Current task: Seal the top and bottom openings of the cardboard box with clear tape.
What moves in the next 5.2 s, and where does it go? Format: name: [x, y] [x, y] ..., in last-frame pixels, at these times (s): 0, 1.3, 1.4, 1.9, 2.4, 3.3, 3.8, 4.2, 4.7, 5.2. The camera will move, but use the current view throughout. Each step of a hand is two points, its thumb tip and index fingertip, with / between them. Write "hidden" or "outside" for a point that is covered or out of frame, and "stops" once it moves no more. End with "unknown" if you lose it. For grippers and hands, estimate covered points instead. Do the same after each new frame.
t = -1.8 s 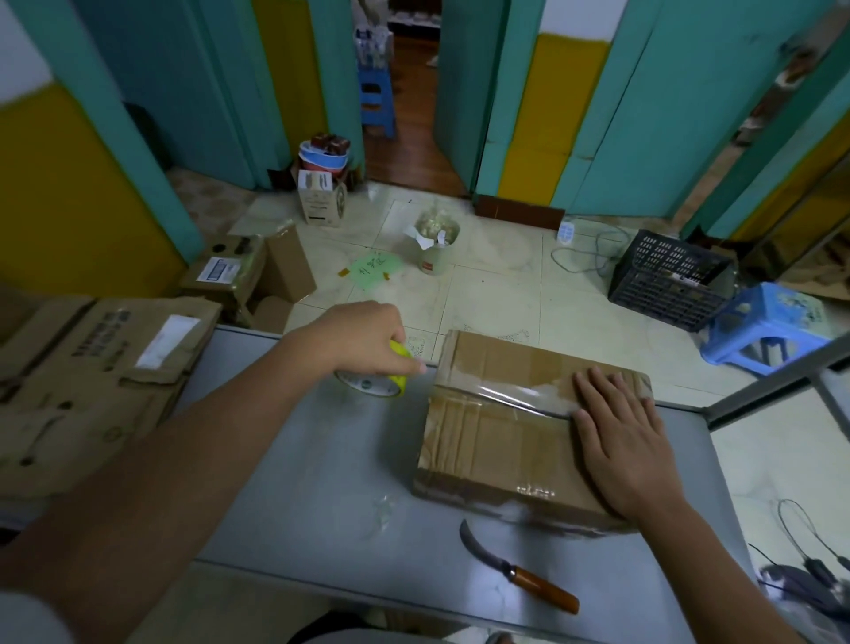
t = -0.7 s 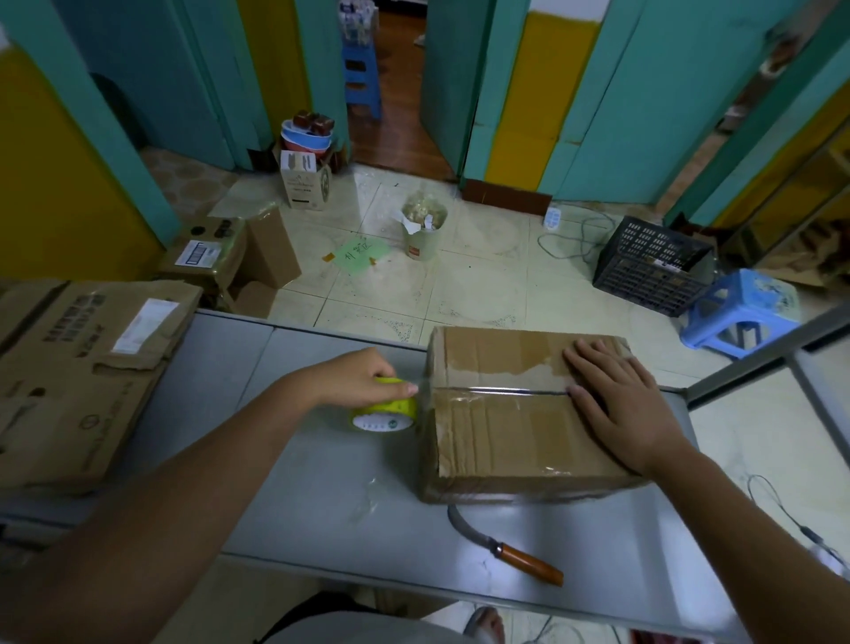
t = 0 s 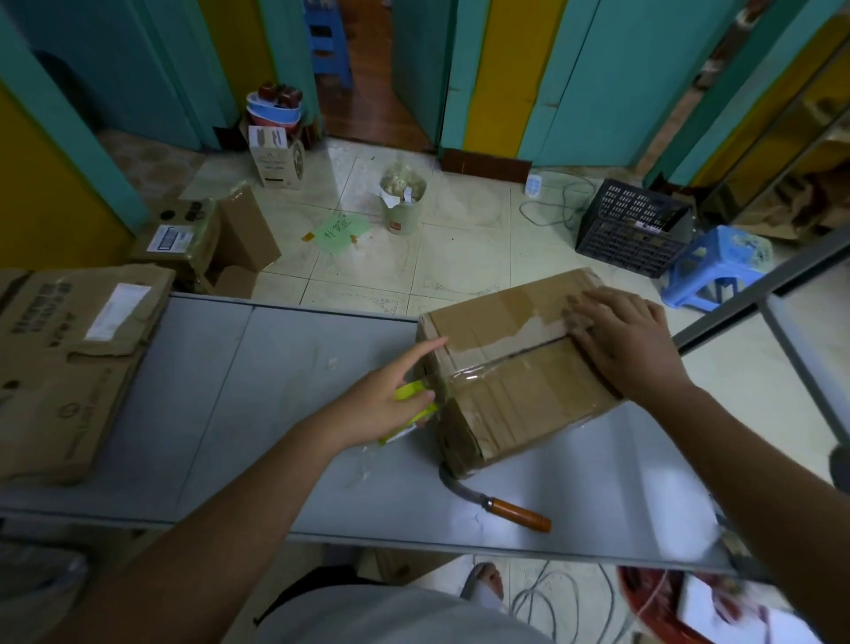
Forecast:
taped brown cardboard box: [521, 368] [539, 352] stops
yellow-green roll of clear tape: [408, 410] [393, 411] [392, 412] [390, 414] [388, 414] [387, 410] [397, 392] [393, 391] [392, 391] [401, 373]
curved knife with orange handle: [493, 505] [493, 412] [478, 404] [461, 402] [449, 392] [503, 497] [517, 508] stops
left hand: [439, 390]/[453, 334] [426, 398]/[448, 332] [427, 398]/[449, 333] [420, 398]/[452, 329] [418, 397]/[450, 330] [414, 397]/[453, 329] [414, 400]/[449, 327] [410, 401]/[442, 335] [409, 396]/[441, 331] [428, 387]/[443, 289]
right hand: [578, 331]/[576, 305] [509, 448]/[495, 436] [487, 428]/[476, 423] [470, 421]/[470, 438] [455, 398]/[469, 431] [511, 518]/[505, 504] [549, 520]/[542, 489] [433, 367]/[439, 350] [432, 381]/[442, 354] [425, 371]/[420, 354]

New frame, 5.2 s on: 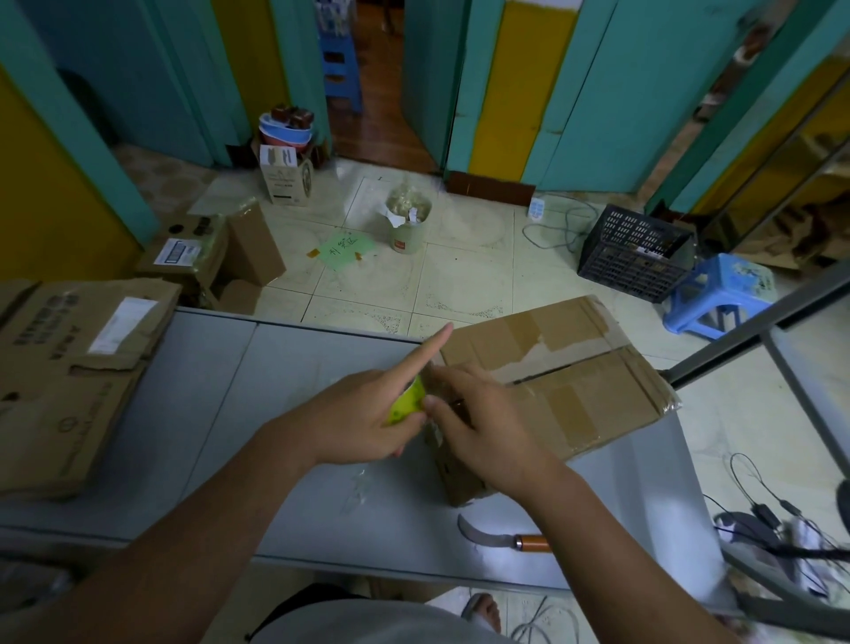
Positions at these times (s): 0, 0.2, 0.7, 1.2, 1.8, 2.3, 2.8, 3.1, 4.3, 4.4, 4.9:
taped brown cardboard box: [547, 388] [547, 388] [547, 388] [547, 388] [547, 388] [547, 388] [547, 388] [547, 388] [536, 381] [522, 370] [501, 359]
yellow-green roll of clear tape: [404, 401] [414, 398] [427, 398] [418, 392] [413, 400] [406, 400] [402, 399] [399, 397] [380, 380] [377, 390] [402, 448]
left hand: [430, 415]/[448, 318] [435, 408]/[465, 315] [445, 407]/[452, 324] [441, 383]/[408, 401] [435, 387]/[416, 414] [439, 385]/[408, 413] [416, 387]/[400, 412] [420, 390]/[396, 411] [436, 393]/[420, 381] [435, 401]/[393, 388] [462, 424]/[406, 425]
right hand: [427, 398]/[422, 380] [437, 395]/[431, 379] [466, 382]/[460, 384] [477, 382]/[470, 387] [493, 374]/[483, 380] [525, 372]/[509, 375] [525, 368]/[512, 369] [516, 373]/[511, 375] [549, 440]/[539, 440] [553, 431]/[546, 436] [565, 390]/[561, 397]

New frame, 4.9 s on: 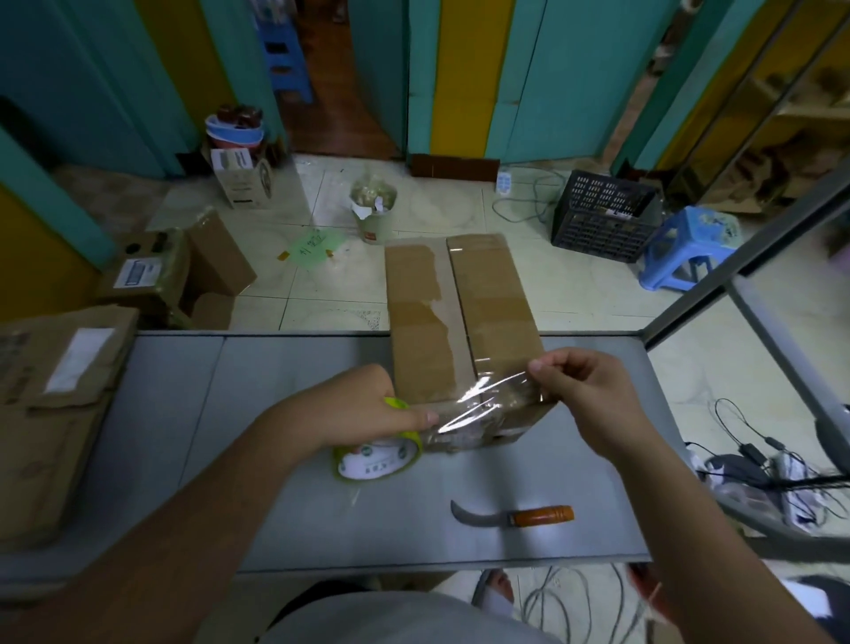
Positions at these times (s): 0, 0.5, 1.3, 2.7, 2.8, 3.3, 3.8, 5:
yellow-green roll of clear tape: [376, 447] [377, 435] [347, 430] [328, 441] [332, 437] [330, 427] [340, 428] [339, 432]
left hand: [435, 414]/[377, 424] [408, 413]/[365, 439] [407, 406]/[349, 410] [378, 409]/[380, 410] [380, 404]/[379, 409] [381, 399]/[367, 405] [394, 400]/[375, 408] [394, 405]/[373, 412]
right hand: [535, 366]/[532, 374] [544, 378]/[543, 379] [548, 394]/[546, 398] [540, 401]/[539, 404] [543, 400]/[540, 404] [542, 400]/[539, 403] [548, 402]/[545, 408] [542, 399]/[519, 416]

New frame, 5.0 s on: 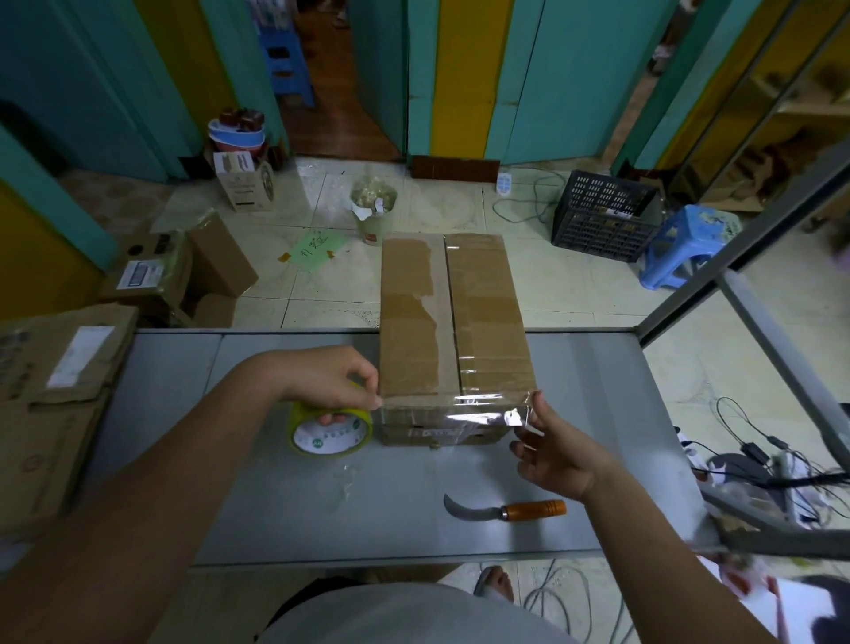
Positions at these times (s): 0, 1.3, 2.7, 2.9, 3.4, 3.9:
taped brown cardboard box: [453, 339] [453, 339] [448, 321] [450, 323] stops
yellow-green roll of clear tape: [329, 425] [335, 427] [405, 481] [412, 475] [411, 481] [407, 476]
curved knife with orange handle: [503, 513] [567, 394] [439, 324] [443, 321] [478, 293] [491, 435]
left hand: [384, 398]/[364, 405] [389, 396]/[371, 406] [449, 442]/[443, 452] [449, 443]/[434, 421] [448, 444]/[447, 372] [445, 442]/[446, 367]
right hand: [529, 391]/[509, 409] [569, 426]/[576, 423] [458, 335]/[465, 312] [460, 334]/[467, 311] [497, 315]/[496, 317] [520, 469]/[512, 462]

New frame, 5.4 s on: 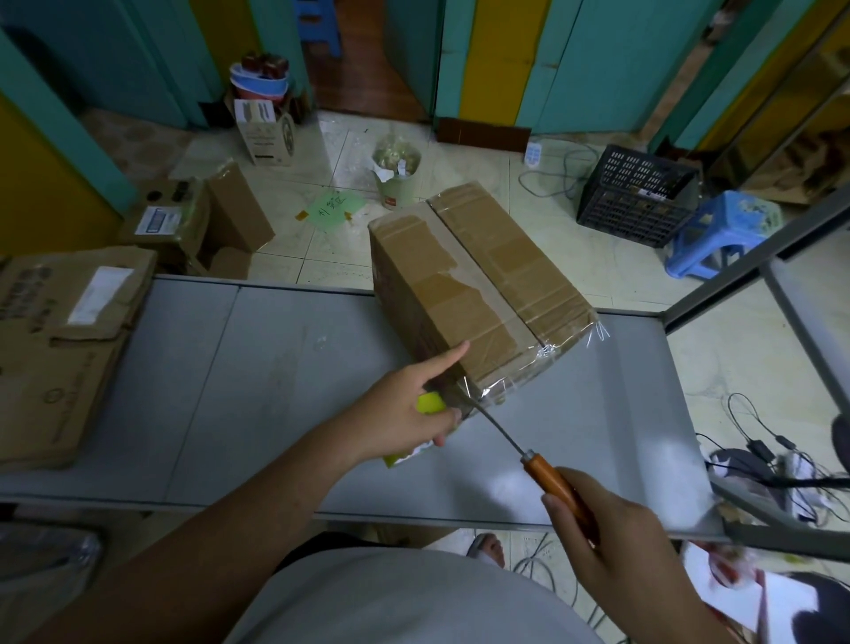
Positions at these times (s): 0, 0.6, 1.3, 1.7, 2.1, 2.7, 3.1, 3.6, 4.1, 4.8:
yellow-green roll of clear tape: [418, 429] [428, 422] [429, 418] [424, 419] [425, 414] [332, 373] [341, 380] [353, 382] stops
curved knife with orange handle: [530, 461] [532, 481] [547, 468] stops
left hand: [461, 411]/[470, 335] [459, 417]/[471, 338] [459, 416]/[474, 337] [454, 417]/[469, 337] [450, 413]/[466, 338] [371, 404]/[367, 325] [349, 364]/[354, 340] [446, 372]/[443, 343] [421, 369]/[432, 339] [401, 372]/[382, 364]
right hand: [551, 495]/[545, 477] [547, 509]/[545, 493] [482, 376]/[486, 356] [464, 387]/[473, 359] [499, 415]/[496, 345] [510, 388]/[505, 330] [472, 381]/[483, 331] [457, 378]/[459, 331] [490, 368]/[480, 334] [532, 372]/[549, 342]

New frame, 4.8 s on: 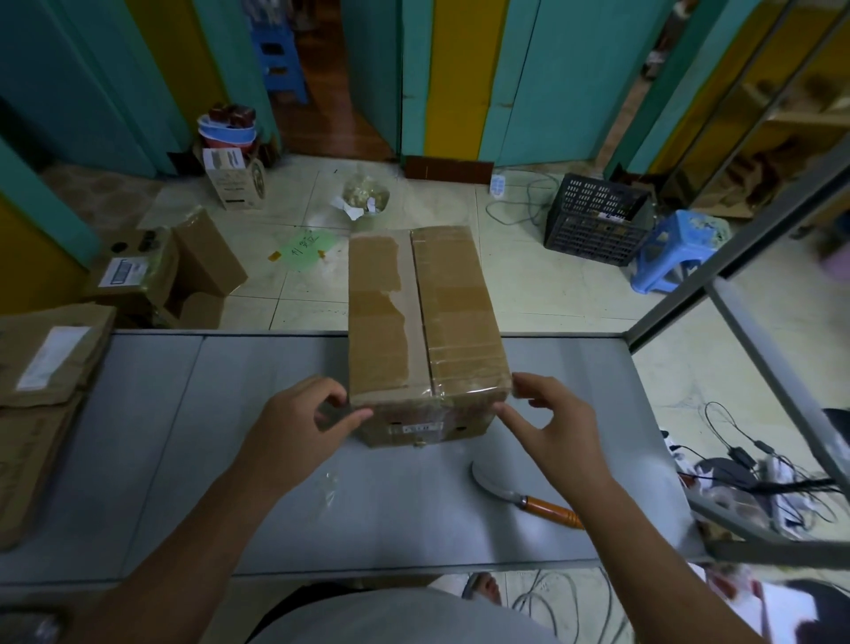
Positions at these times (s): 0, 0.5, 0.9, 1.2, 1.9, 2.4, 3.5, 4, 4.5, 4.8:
left hand: [365, 417]/[345, 410] [368, 409]/[354, 417] [356, 410]/[345, 415] [357, 411]/[344, 417] [363, 415]/[348, 417] [345, 416]/[343, 418] [348, 406]/[368, 359] [352, 401]/[363, 374] [354, 401]/[365, 370] [349, 409]/[365, 373]
right hand: [496, 407]/[511, 375] [508, 407]/[513, 373] [502, 416]/[515, 364] [499, 404]/[520, 377] [516, 407]/[516, 396] [511, 406]/[508, 409] [516, 401]/[513, 399] [512, 398]/[512, 396] [510, 388]/[493, 342] [519, 394]/[502, 348]

